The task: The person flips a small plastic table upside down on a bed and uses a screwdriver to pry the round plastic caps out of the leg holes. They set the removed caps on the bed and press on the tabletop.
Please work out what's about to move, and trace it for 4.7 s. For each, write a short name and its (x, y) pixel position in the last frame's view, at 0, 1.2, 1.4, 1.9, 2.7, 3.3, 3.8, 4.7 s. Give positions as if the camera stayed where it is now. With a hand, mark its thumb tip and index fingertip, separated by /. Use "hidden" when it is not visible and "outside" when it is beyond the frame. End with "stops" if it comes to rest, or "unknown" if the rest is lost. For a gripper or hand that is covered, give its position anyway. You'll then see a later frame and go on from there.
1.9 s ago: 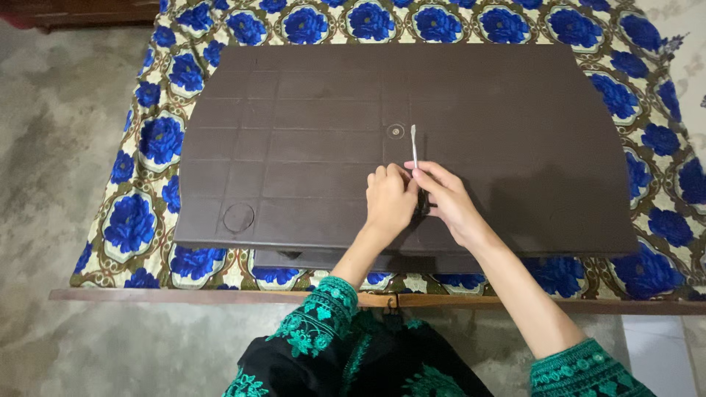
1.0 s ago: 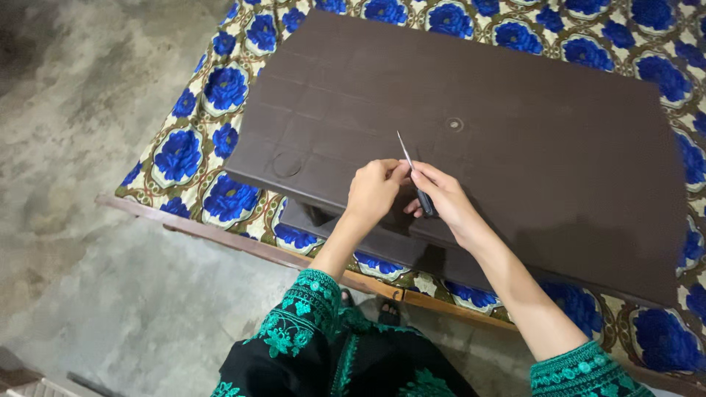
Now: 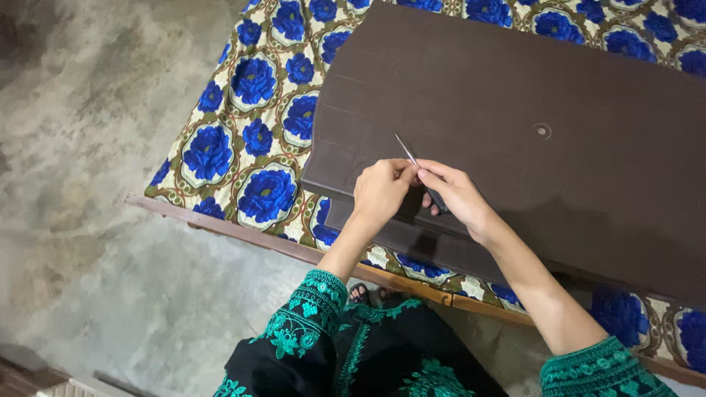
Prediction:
flathead screwdriver with black handle: (421, 173) (413, 163) (409, 163) (393, 160) (378, 158) (392, 156) (377, 161) (368, 171)
left hand: (415, 165)/(415, 168) (358, 190)/(332, 160) (361, 192)/(329, 158) (357, 198)/(322, 165) (357, 202)/(322, 169) (356, 208)/(318, 173) (352, 209)/(316, 175) (347, 220)/(308, 183)
right hand: (421, 172)/(407, 164) (406, 174)/(399, 160) (404, 171)/(397, 164) (392, 165)/(387, 157) (383, 165)/(379, 156) (393, 162)/(391, 156) (382, 168)/(378, 157) (377, 174)/(371, 169)

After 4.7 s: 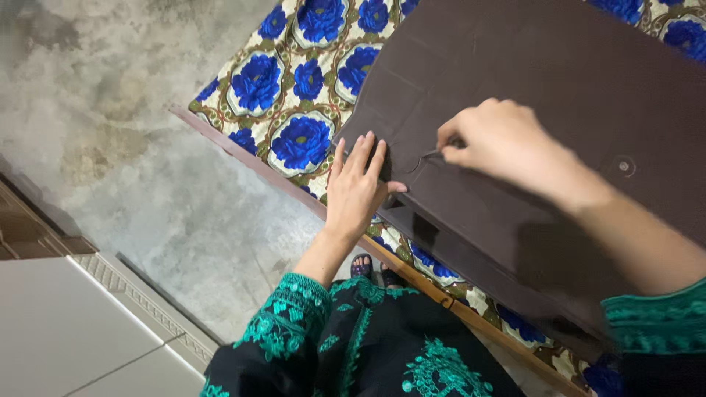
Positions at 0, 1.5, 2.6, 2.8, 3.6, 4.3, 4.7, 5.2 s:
flathead screwdriver with black handle: (446, 148) (435, 146) (433, 146) (435, 143) (430, 145) (432, 155) (432, 155) (435, 160)
left hand: (406, 189)/(381, 141) (385, 186)/(361, 140) (383, 183)/(364, 138) (385, 184)/(366, 138) (381, 186)/(364, 141) (380, 190)/(362, 145) (381, 190)/(362, 145) (386, 193)/(365, 147)
right hand: (454, 153)/(448, 146) (436, 153)/(434, 146) (433, 152)/(431, 143) (435, 150)/(432, 141) (432, 152)/(428, 146) (432, 161)/(429, 155) stops

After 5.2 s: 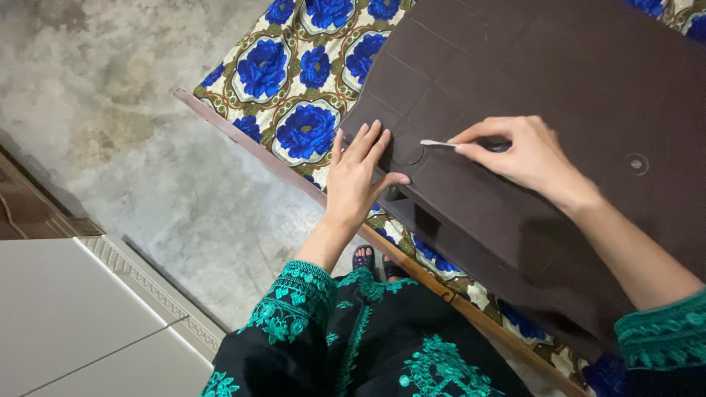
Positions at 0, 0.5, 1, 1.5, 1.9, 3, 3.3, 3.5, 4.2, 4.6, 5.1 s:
flathead screwdriver with black handle: (463, 146) (460, 169) (439, 166) (428, 159) (437, 164) (432, 159) (432, 156) (442, 158) (450, 176) (435, 169) (434, 159)
left hand: (408, 181)/(386, 130) (414, 180)/(392, 130) (414, 177)/(391, 129) (413, 175)/(390, 127) (415, 174)/(391, 126) (414, 178)/(391, 129) (412, 177)/(389, 129) (412, 175)/(389, 128) (410, 174)/(388, 126) (415, 177)/(392, 128) (422, 178)/(399, 124)
right hand: (462, 151)/(459, 141) (465, 174)/(458, 167) (445, 170)/(440, 165) (444, 157)/(435, 155) (444, 170)/(439, 165) (449, 163)/(445, 163) (450, 154)/(441, 152) (449, 161)/(443, 157) (447, 176)/(445, 167) (441, 173)/(436, 168) (446, 160)/(444, 157)

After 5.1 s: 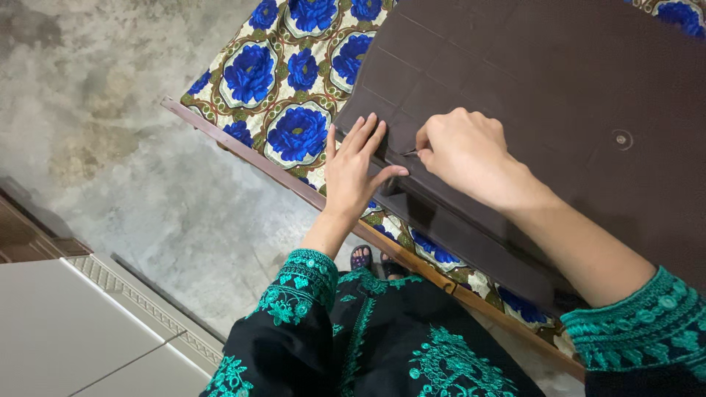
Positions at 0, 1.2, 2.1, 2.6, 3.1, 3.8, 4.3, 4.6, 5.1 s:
flathead screwdriver with black handle: (416, 153) (411, 153) (431, 174) (424, 177) (442, 157) (419, 145) (423, 142) (420, 142) (439, 145)
right hand: (427, 153)/(425, 151) (424, 154)/(421, 153) (429, 173)/(428, 163) (423, 178)/(416, 161) (449, 169)/(435, 155) (445, 141)/(428, 138) (443, 140)/(427, 138) (436, 143)/(425, 141) (438, 151)/(432, 142)

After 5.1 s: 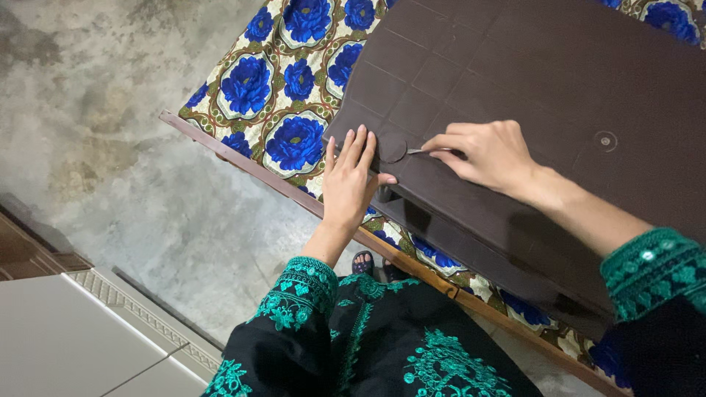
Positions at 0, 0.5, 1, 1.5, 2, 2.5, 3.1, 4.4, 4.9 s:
flathead screwdriver with black handle: (435, 151) (440, 159) (409, 154) (430, 158) (432, 159) (435, 157) (441, 160) (449, 177) (462, 175)
left hand: (395, 181)/(370, 134) (394, 183)/(369, 133) (391, 186)/(368, 138) (390, 182)/(367, 133) (390, 182)/(367, 134) (389, 181)/(366, 134) (407, 171)/(399, 130) (404, 163)/(417, 160) (403, 155)/(413, 155)
right hand: (433, 157)/(427, 149) (439, 162)/(430, 155) (425, 148)/(423, 148) (430, 164)/(423, 155) (428, 166)/(420, 156) (429, 161)/(423, 152) (435, 164)/(430, 154) (438, 183)/(434, 173) (456, 179)/(455, 167)

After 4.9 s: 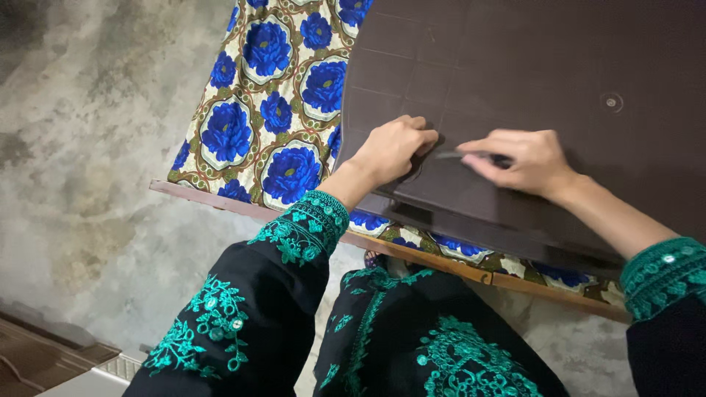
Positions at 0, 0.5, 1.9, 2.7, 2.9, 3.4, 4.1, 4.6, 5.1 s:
flathead screwdriver with black handle: (474, 157) (493, 143) (440, 131) (427, 126) (420, 130) (414, 137) (415, 129) (396, 145) (421, 119)
left hand: (408, 154)/(419, 151) (409, 158)/(419, 157) (408, 215)/(379, 125) (401, 207)/(380, 124) (401, 208)/(382, 124) (399, 207)/(381, 124) (395, 207)/(379, 126) (402, 199)/(382, 115) (400, 201)/(378, 115)
right hand: (470, 162)/(465, 151) (490, 146)/(485, 140) (449, 129)/(438, 131) (427, 127)/(425, 130) (427, 125)/(429, 123) (418, 129)/(415, 125) (406, 141)/(416, 128) (386, 152)/(401, 151) (411, 125)/(433, 126)

